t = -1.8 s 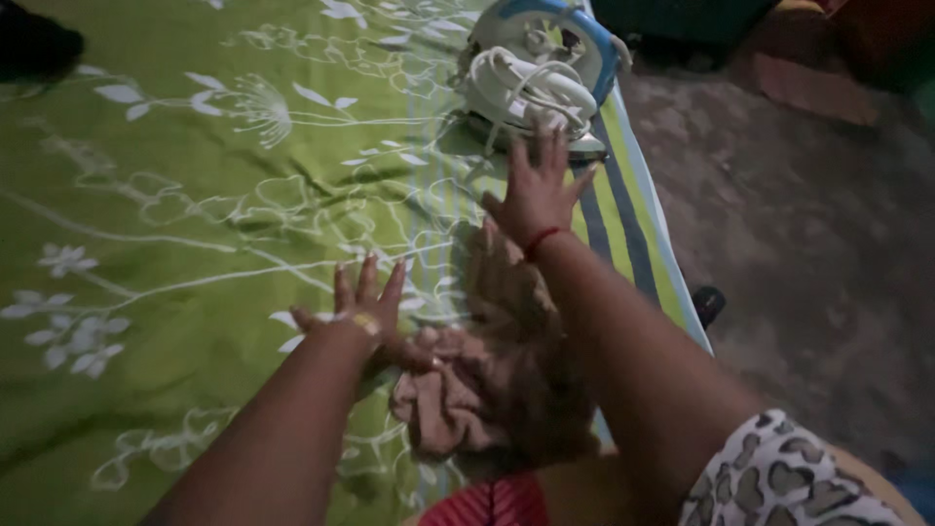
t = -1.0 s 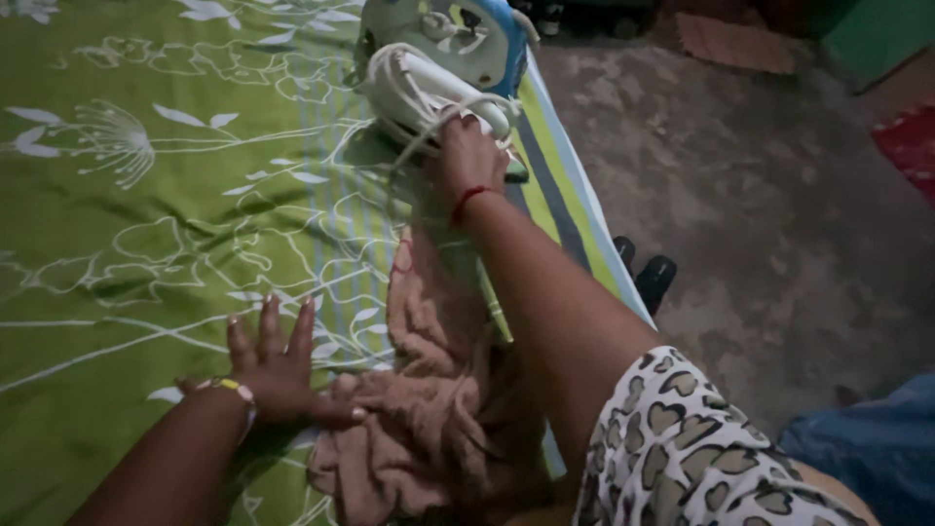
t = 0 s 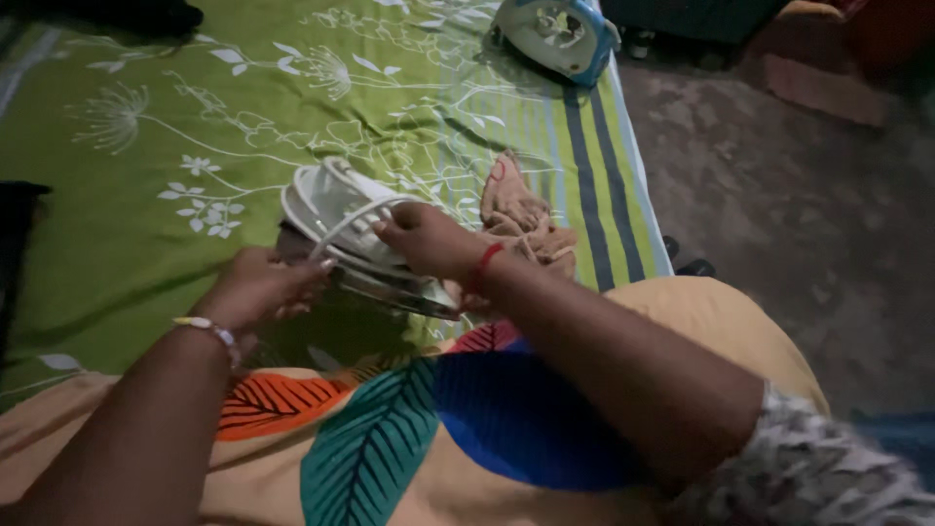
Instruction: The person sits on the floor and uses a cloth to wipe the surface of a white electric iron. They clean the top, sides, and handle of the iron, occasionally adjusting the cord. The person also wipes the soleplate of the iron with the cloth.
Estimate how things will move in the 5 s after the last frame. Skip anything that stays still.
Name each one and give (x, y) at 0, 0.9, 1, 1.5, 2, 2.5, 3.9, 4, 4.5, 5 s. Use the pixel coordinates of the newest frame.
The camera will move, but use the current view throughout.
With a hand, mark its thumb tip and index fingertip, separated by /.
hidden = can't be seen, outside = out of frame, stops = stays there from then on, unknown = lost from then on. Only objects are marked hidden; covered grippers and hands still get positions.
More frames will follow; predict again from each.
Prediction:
white electric iron with cord: (362, 241) (368, 264) (373, 264) (374, 269) (361, 261) (280, 287) (326, 157) (308, 153) (356, 270) (339, 258)
left hand: (332, 266)/(326, 276) (275, 219)/(292, 241) (255, 202)/(280, 226) (246, 205)/(269, 218) (231, 205)/(243, 215) (313, 254)/(295, 246) (318, 288)/(295, 207) (323, 284)/(328, 225) (334, 230)/(349, 223) (298, 199)/(328, 224)
right hand: (375, 225)/(381, 241) (403, 267)/(419, 248) (404, 252)/(414, 240) (409, 275)/(422, 225) (406, 258)/(410, 253) (322, 286)/(324, 270) (380, 130)/(369, 154) (380, 122)/(368, 147) (351, 306)/(349, 269) (338, 278)/(331, 232)

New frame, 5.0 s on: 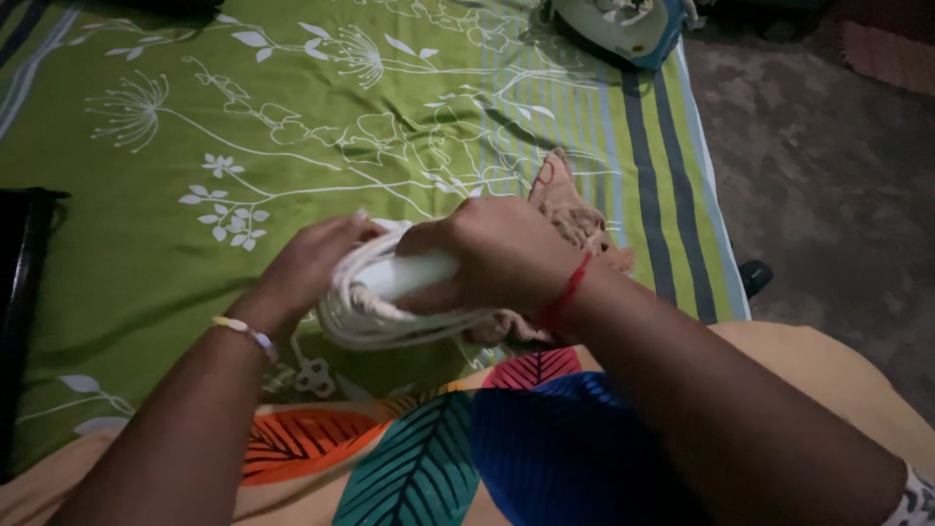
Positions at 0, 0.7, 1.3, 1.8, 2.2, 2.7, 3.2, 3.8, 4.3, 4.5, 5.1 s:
white electric iron with cord: (409, 285) (403, 163) (447, 164) (437, 206) (360, 253) (456, 121) (421, 285) (446, 143) (463, 148) (482, 137) (418, 266)
left hand: (363, 213)/(391, 238) (297, 193)/(391, 195) (401, 237)/(409, 243) (295, 210)/(314, 217) (354, 242)/(365, 229) (428, 276)/(435, 292) (156, 116)/(168, 118) (312, 271)/(245, 209) (456, 318)/(451, 275) (465, 336)/(472, 279) (140, 159)/(152, 165)
right hand: (410, 310)/(401, 255) (477, 122)/(454, 153) (486, 149)/(480, 140) (460, 185)/(462, 167) (465, 194)/(451, 221) (512, 102)/(500, 92) (431, 259)/(414, 231) (530, 103)/(499, 121) (546, 117)/(517, 138) (579, 108)/(536, 157) (421, 225)/(410, 236)

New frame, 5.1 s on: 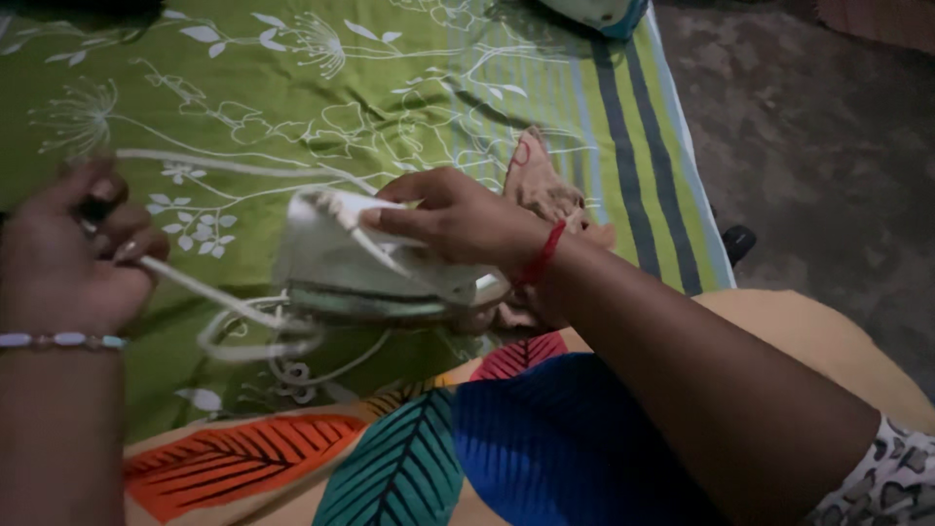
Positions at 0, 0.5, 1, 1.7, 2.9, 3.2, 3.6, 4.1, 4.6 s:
white electric iron with cord: (383, 260) (376, 310) (382, 292) (316, 251) (303, 253) (393, 276) (320, 236) (285, 228) (338, 261)
pinkish-brown cloth: (541, 212) (541, 212) (541, 212) (519, 234) (430, 308) (437, 222) (404, 253) (406, 300) (401, 328)
left hand: (84, 169)/(98, 174) (310, 210)/(342, 202) (394, 284)/(378, 272) (266, 219)/(284, 223) (266, 229)/(280, 238) (365, 229)/(393, 259) (246, 214)/(298, 236) (181, 199)/(245, 230) (285, 216)/(334, 236)
right hand: (381, 218)/(373, 230) (355, 281)/(375, 268) (473, 197)/(484, 171) (605, 113)/(588, 124) (416, 288)/(407, 245) (422, 199)/(420, 139) (392, 289)/(371, 207) (400, 291)/(365, 211) (386, 305)/(330, 228)

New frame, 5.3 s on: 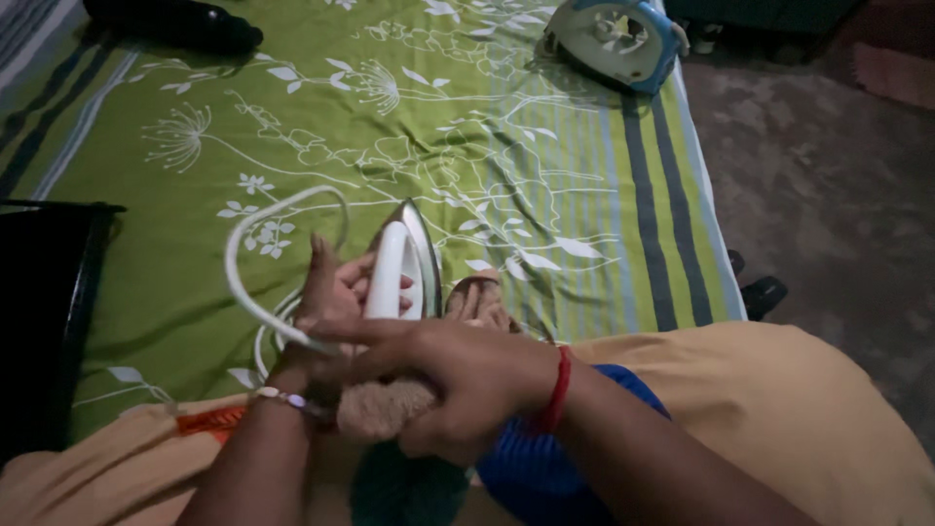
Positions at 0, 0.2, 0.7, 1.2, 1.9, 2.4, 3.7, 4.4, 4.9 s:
white electric iron with cord: (400, 278) (378, 288) (419, 314) (371, 284) (379, 290) (394, 292) (432, 282) (400, 276) (421, 242)
pinkish-brown cloth: (416, 387) (428, 397) (491, 262) (419, 262) (414, 251) (458, 299) (457, 312) (476, 311) (462, 324)
left hand: (305, 235)/(388, 257) (296, 227)/(366, 268) (390, 257)/(409, 320) (306, 240)/(355, 283) (324, 244)/(367, 291) (351, 243)/(383, 270) (416, 270)/(417, 301) (330, 263)/(316, 306) (402, 301)/(360, 252)
right hand: (411, 446)/(322, 367) (421, 487)/(347, 442) (507, 201)/(509, 161) (421, 301)/(409, 245) (423, 296)/(403, 242) (451, 274)/(443, 215) (428, 276)/(429, 242) (383, 385)/(392, 361) (438, 302)/(436, 248)

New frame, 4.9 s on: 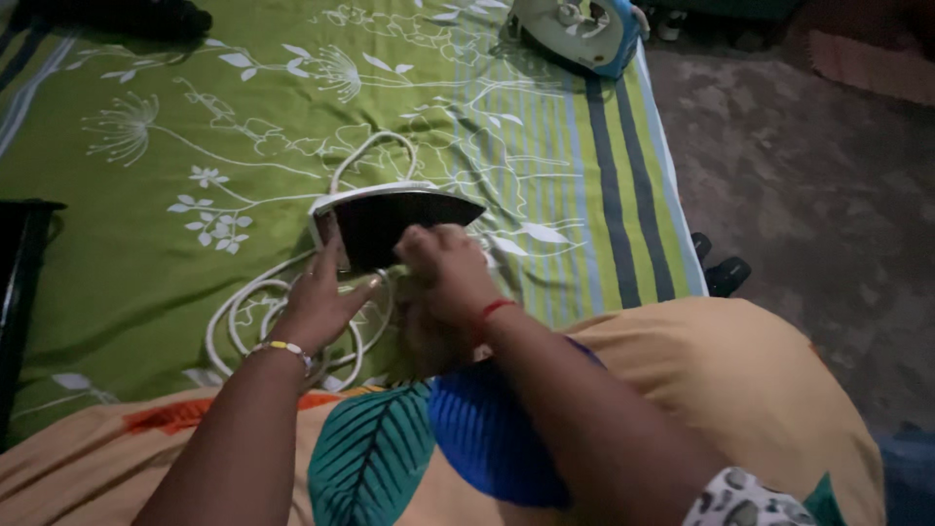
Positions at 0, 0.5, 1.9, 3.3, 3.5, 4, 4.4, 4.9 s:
white electric iron with cord: (392, 226) (391, 227) (433, 221) (422, 212) (424, 210) (407, 234) (400, 212) (389, 258)
pinkish-brown cloth: (435, 307) (428, 293) (428, 253) (429, 266) (432, 270) (471, 270) (415, 268) (459, 280)
left hand: (374, 286)/(329, 238) (353, 279)/(311, 194) (380, 232)/(372, 252) (349, 213)/(357, 219) (340, 209)/(362, 214) (330, 206)/(356, 238) (312, 209)/(349, 210) (334, 244)/(375, 253)
right hand: (410, 285)/(407, 230) (414, 281)/(447, 231) (374, 257)/(362, 202) (350, 251)/(336, 202) (360, 262)/(343, 224) (474, 186)/(488, 155) (347, 254)/(353, 205) (454, 185)/(462, 158)

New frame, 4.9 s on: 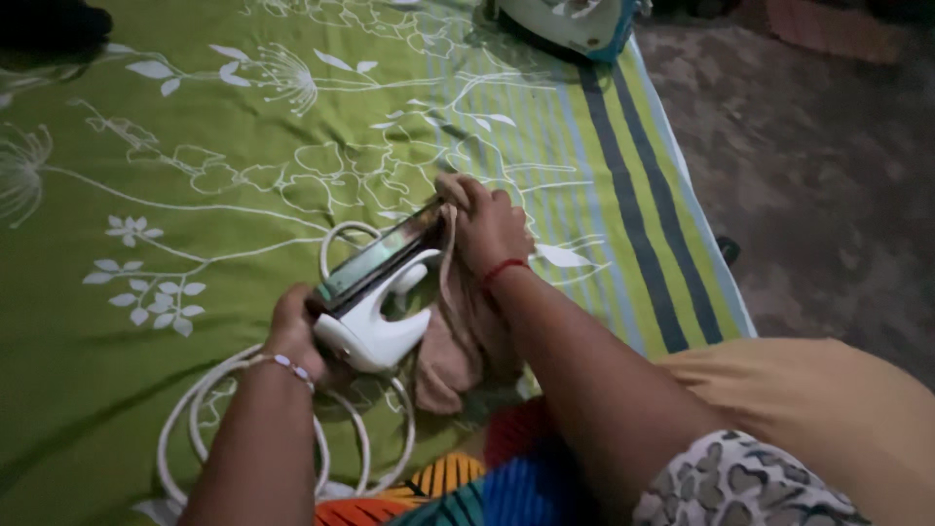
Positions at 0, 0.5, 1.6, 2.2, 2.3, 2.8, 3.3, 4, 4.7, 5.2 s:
white electric iron with cord: (377, 292) (371, 254) (354, 297) (362, 245) (336, 221) (345, 189) (382, 240) (376, 232) (373, 250) (281, 265)
pinkish-brown cloth: (460, 314) (413, 318) (437, 307) (408, 338) (384, 311) (465, 259) (432, 268) (441, 265) (442, 277) (349, 294)
left hand: (313, 284)/(360, 289) (304, 248)/(337, 238) (285, 284)/(328, 278) (271, 237)/(328, 235) (265, 211)/(319, 207) (354, 235)/(296, 181) (425, 272)/(401, 227) (411, 278)/(391, 205) (359, 298)/(374, 204) (231, 172)/(239, 197)
right hand: (445, 209)/(451, 178) (304, 336)/(271, 300) (370, 254)/(402, 208) (348, 353)/(318, 303) (356, 332)/(344, 260) (466, 192)/(514, 131) (379, 194)/(398, 155) (408, 198)/(445, 145) (410, 183)/(417, 143) (332, 232)/(348, 193)

